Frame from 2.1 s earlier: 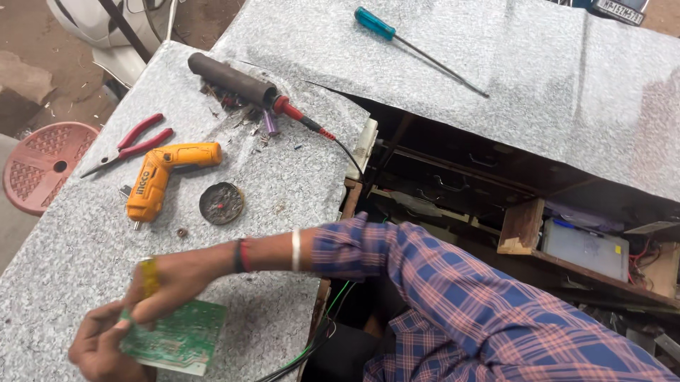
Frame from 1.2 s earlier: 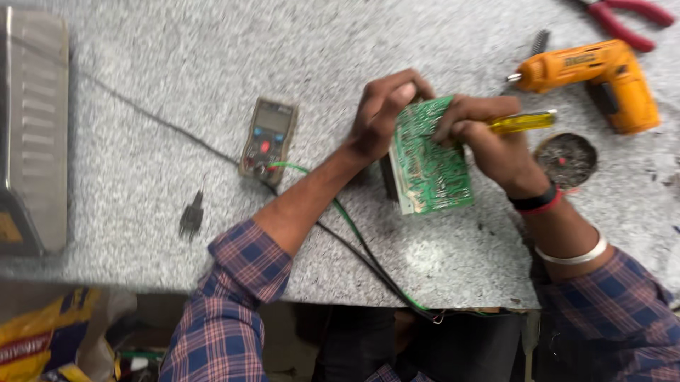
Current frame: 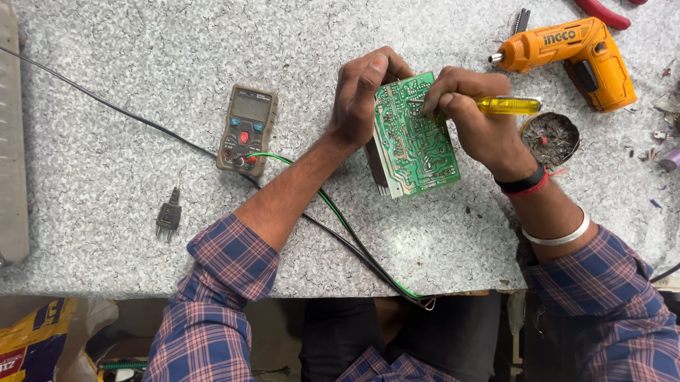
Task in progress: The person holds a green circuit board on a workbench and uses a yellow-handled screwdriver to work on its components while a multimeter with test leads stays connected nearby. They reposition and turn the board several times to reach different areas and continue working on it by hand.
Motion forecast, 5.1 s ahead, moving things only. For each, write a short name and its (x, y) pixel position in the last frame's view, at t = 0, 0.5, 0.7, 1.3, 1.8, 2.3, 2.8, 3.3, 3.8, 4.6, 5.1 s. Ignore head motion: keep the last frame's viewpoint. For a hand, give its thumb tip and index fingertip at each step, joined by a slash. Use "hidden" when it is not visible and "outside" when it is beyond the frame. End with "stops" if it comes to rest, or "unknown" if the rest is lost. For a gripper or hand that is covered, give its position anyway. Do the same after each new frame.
green circuit board: (414, 137) (408, 128) (406, 124) (404, 123) (391, 130) (332, 126) (354, 128) (368, 136) (393, 117) (404, 90) (404, 94)
yellow-handled screwdriver: (489, 105) (478, 104) (477, 99) (475, 96) (458, 104) (389, 97) (419, 93) (443, 101) (468, 75) (494, 50) (500, 57)
left hand: (379, 62)/(406, 84) (370, 53)/(399, 76) (368, 49)/(397, 72) (366, 50)/(394, 71) (356, 57)/(383, 78) (299, 59)/(328, 76) (318, 46)/(349, 67) (338, 51)/(369, 72) (355, 11)/(383, 50) outside/(393, 32) outside/(390, 35)
right hand: (446, 100)/(430, 111) (433, 100)/(421, 112) (430, 96)/(418, 108) (430, 92)/(416, 105) (418, 107)/(405, 114) (355, 101)/(349, 102) (380, 96)/(375, 99) (403, 108)/(395, 110) (425, 79)/(408, 87) (441, 53)/(419, 73) (445, 61)/(422, 81)

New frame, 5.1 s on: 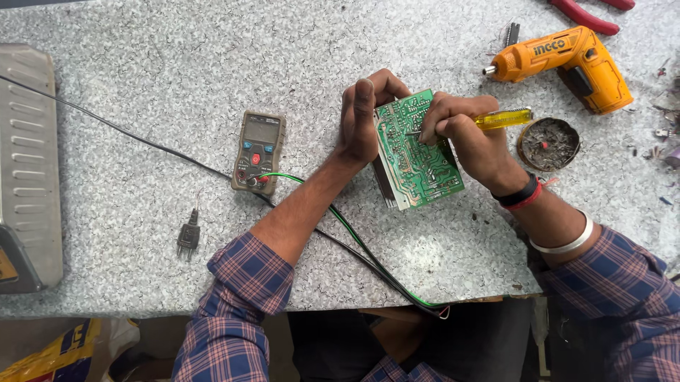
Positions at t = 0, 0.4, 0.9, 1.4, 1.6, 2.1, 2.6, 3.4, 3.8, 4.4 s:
green circuit board: (418, 151) (411, 159) (403, 165) (406, 167) (409, 159) (418, 157) (410, 152) (406, 155) (414, 153) (426, 154)
yellow-handled screwdriver: (488, 122) (477, 133) (462, 139) (466, 137) (467, 130) (479, 125) (472, 122) (466, 124) (473, 123) (485, 123)
left hand: (359, 85)/(403, 104) (352, 95)/(397, 110) (348, 101)/(390, 115) (355, 100)/(391, 116) (358, 89)/(395, 110) (367, 83)/(402, 106) (362, 78)/(398, 103) (358, 81)/(391, 105) (365, 78)/(398, 103) (376, 78)/(409, 103)
right hand: (446, 125)/(430, 138) (438, 133)/(423, 145) (427, 138)/(415, 150) (428, 140)/(415, 151) (431, 131)/(417, 143) (439, 127)/(426, 140) (434, 127)/(420, 137) (428, 128)/(412, 137) (435, 129)/(421, 136) (446, 128)/(431, 137)

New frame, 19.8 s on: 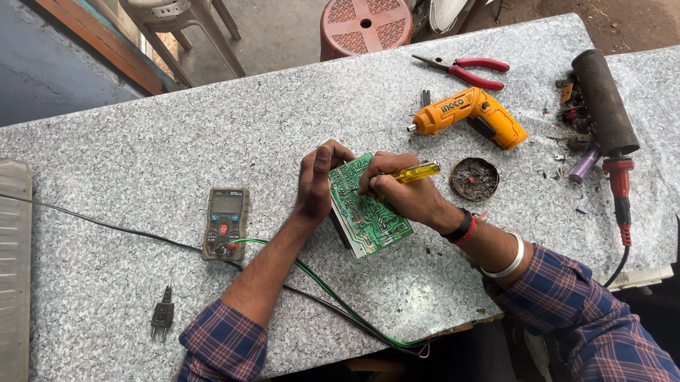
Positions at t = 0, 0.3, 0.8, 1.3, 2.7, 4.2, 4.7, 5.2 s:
green circuit board: (369, 206) (369, 206) (368, 206) (369, 207) (368, 210) (365, 238) (362, 221) (365, 224)
yellow-handled screwdriver: (407, 175) (407, 174) (407, 175) (407, 175) (406, 178) (405, 167) (386, 175) (388, 178)
left hand: (320, 150)/(351, 166) (320, 150)/(350, 166) (321, 149)/(351, 167) (320, 150)/(350, 166) (321, 154)/(350, 170) (333, 176)/(361, 193) (322, 163)/(344, 166) (337, 159)/(347, 170)

